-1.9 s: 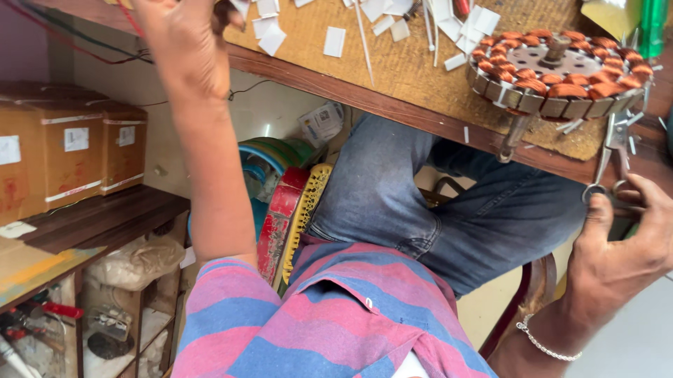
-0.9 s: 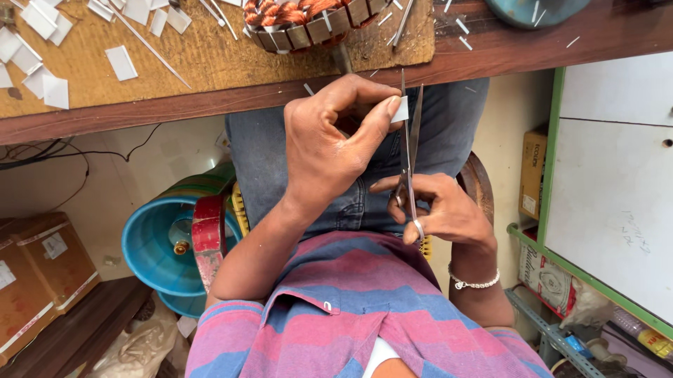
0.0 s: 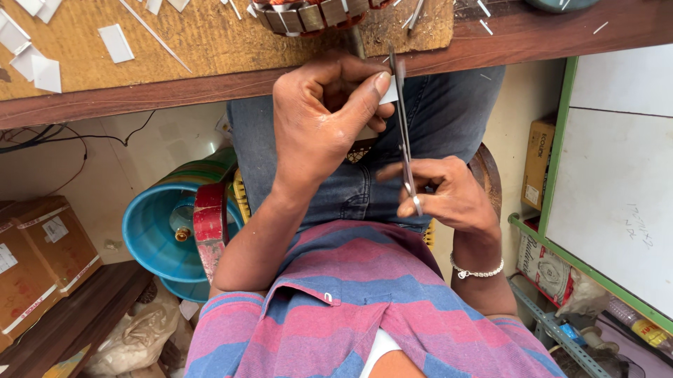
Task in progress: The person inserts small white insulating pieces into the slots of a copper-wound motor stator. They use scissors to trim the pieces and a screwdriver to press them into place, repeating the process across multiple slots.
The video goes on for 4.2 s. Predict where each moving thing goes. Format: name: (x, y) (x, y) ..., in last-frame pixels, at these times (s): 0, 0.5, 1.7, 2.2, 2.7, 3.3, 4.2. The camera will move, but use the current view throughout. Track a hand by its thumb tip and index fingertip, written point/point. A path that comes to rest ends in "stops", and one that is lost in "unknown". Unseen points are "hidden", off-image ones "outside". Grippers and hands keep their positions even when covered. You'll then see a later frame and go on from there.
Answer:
steel scissors: (405, 142) (523, 35) outside stops
small white insulating piece: (388, 90) (383, 111) (389, 118) (396, 122) (404, 155) (384, 160) (393, 124)
left hand: (379, 78)/(383, 75) (363, 103)/(371, 102) (372, 115)/(382, 116) (390, 127)/(385, 120) (398, 161)/(396, 146) (382, 158)/(372, 157) (383, 121)/(380, 109)
right hand: (398, 215)/(386, 181) (468, 124)/(507, 63) (435, 141)/(393, 121) (398, 119)/(410, 113) (413, 165)/(418, 149) (386, 161)/(398, 146) (395, 134)/(413, 99)

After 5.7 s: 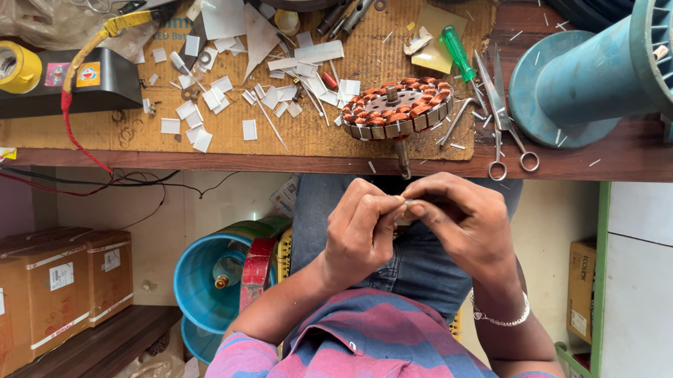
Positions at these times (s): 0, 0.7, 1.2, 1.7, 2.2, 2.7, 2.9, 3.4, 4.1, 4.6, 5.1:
copper-wound motor stator with shaft: (396, 109) (396, 109) (396, 109) (396, 109) (396, 109) (400, 113) (405, 110) (403, 99) (401, 109) (391, 108) (382, 92)
small white insulating piece: (406, 203) (396, 206) (409, 246) (394, 237) (440, 223) (513, 214) (520, 214) (526, 212) (507, 197) (440, 147) (401, 129)
left hand: (400, 203)/(394, 201) (394, 213)/(391, 198) (399, 255)/(401, 234) (390, 243)/(387, 230) (418, 252)/(426, 190) (396, 160)/(414, 98) (398, 140)/(411, 85) (409, 118)/(397, 43) (403, 132)/(382, 29) (398, 130)/(367, 22) (390, 113)/(345, 2)
right hand: (414, 203)/(413, 194) (402, 207)/(408, 198) (416, 237)/(415, 233) (404, 234)/(402, 232) (450, 222)/(441, 217) (522, 216)/(516, 210) (530, 217)/(523, 212) (537, 220)/(532, 212) (515, 199)/(517, 195) (440, 143)/(456, 139) (406, 127)/(413, 127)

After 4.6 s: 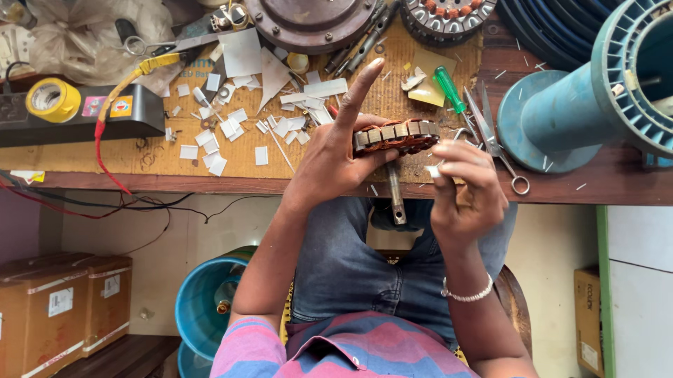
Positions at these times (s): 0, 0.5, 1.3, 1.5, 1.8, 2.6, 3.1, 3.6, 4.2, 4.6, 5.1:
copper-wound motor stator with shaft: (389, 138) (380, 124) (382, 124) (383, 121) (388, 112) (404, 126) (402, 131) (403, 131) (402, 140) (405, 145) (412, 143)
small white insulating piece: (432, 171) (398, 156) (393, 154) (394, 153) (396, 150) (447, 133) (432, 139) (431, 138) (426, 149) (426, 157) (432, 149)
left hand: (396, 157)/(368, 68) (388, 142)/(351, 52) (395, 141)/(404, 81) (398, 140)/(411, 92) (401, 129)/(414, 89) (404, 148)/(419, 110) (415, 146)/(421, 114) (417, 148)/(424, 115) (408, 156)/(419, 115) (419, 164)/(419, 132) (432, 158)/(421, 128)
right hand: (432, 168)/(445, 165) (402, 155)/(409, 155) (395, 153)/(405, 149) (394, 151)/(405, 148) (397, 147)/(409, 144) (444, 135)/(460, 130) (430, 137)/(443, 137) (434, 136)/(444, 132) (425, 148)/(439, 142) (425, 158)/(435, 154) (441, 153)/(437, 149)

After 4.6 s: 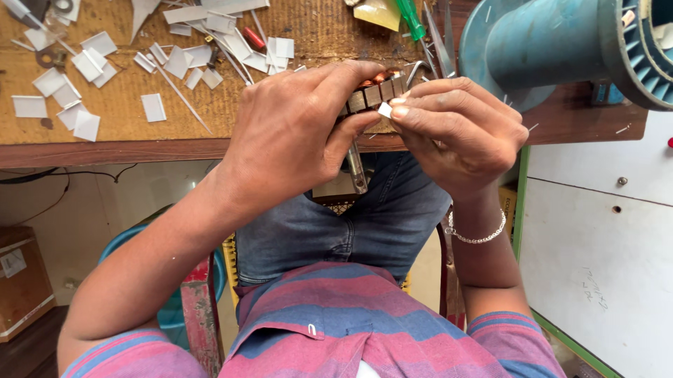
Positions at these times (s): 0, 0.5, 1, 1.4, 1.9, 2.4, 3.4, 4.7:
copper-wound motor stator with shaft: (355, 97) (366, 91) (365, 94) (363, 89) (364, 70) (361, 66) (351, 100) (345, 111)
small white insulating piece: (386, 109) (394, 98) (398, 102) (393, 97) (402, 60) (398, 68) (364, 139) (359, 151)
left hand: (376, 118)/(373, 71) (391, 108)/(376, 63) (397, 114)/(377, 76) (391, 105)/(369, 68) (352, 87)/(352, 59) (358, 89)/(362, 43) (352, 148)/(368, 87) (368, 162)/(344, 111)
right hand: (384, 110)/(399, 106) (405, 102)/(400, 98) (417, 105)/(402, 100) (398, 97)/(394, 94) (399, 78)/(390, 65) (398, 83)/(384, 68) (360, 142)/(378, 92) (357, 154)/(371, 111)

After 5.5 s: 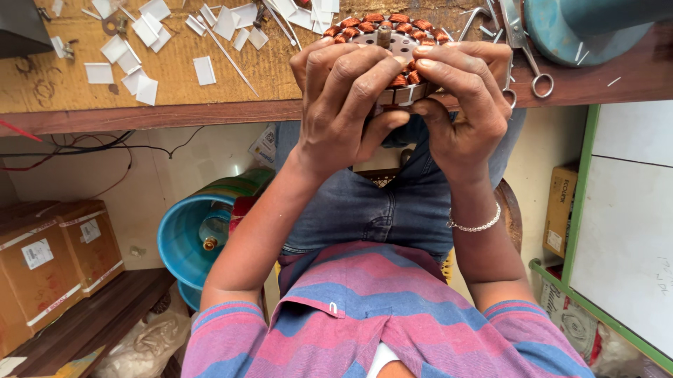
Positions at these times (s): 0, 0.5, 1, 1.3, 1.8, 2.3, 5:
copper-wound motor stator with shaft: (387, 59) (388, 58) (395, 53) (394, 48) (386, 46) (394, 36) (367, 54)
left hand: (411, 117)/(395, 62) (410, 111)/(391, 68) (407, 99)/(409, 73) (389, 90)/(412, 71) (373, 76)/(386, 39) (385, 74)/(417, 10) (370, 91)/(381, 41)
right hand: (404, 107)/(421, 63) (407, 102)/(423, 69) (405, 100)/(423, 58) (412, 87)/(443, 34) (415, 59)/(439, 16) (402, 108)/(427, 67) unknown

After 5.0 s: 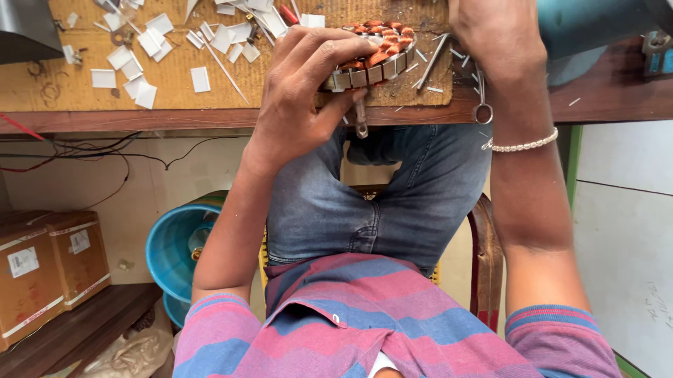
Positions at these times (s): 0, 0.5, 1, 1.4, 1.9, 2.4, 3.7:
copper-wound motor stator with shaft: (357, 57) (366, 57) (354, 43) (354, 38) (358, 38) (357, 32) (381, 44)
green-handled screwdriver: hidden (521, 58) (420, 97) (421, 88) (420, 81) (405, 93) (455, 96)
left hand: (360, 91)/(369, 44) (365, 84)/(386, 44) (356, 64)/(357, 22) (358, 60)/(355, 16) (362, 60)/(362, 11) (361, 52)/(366, 3) (408, 69)/outside

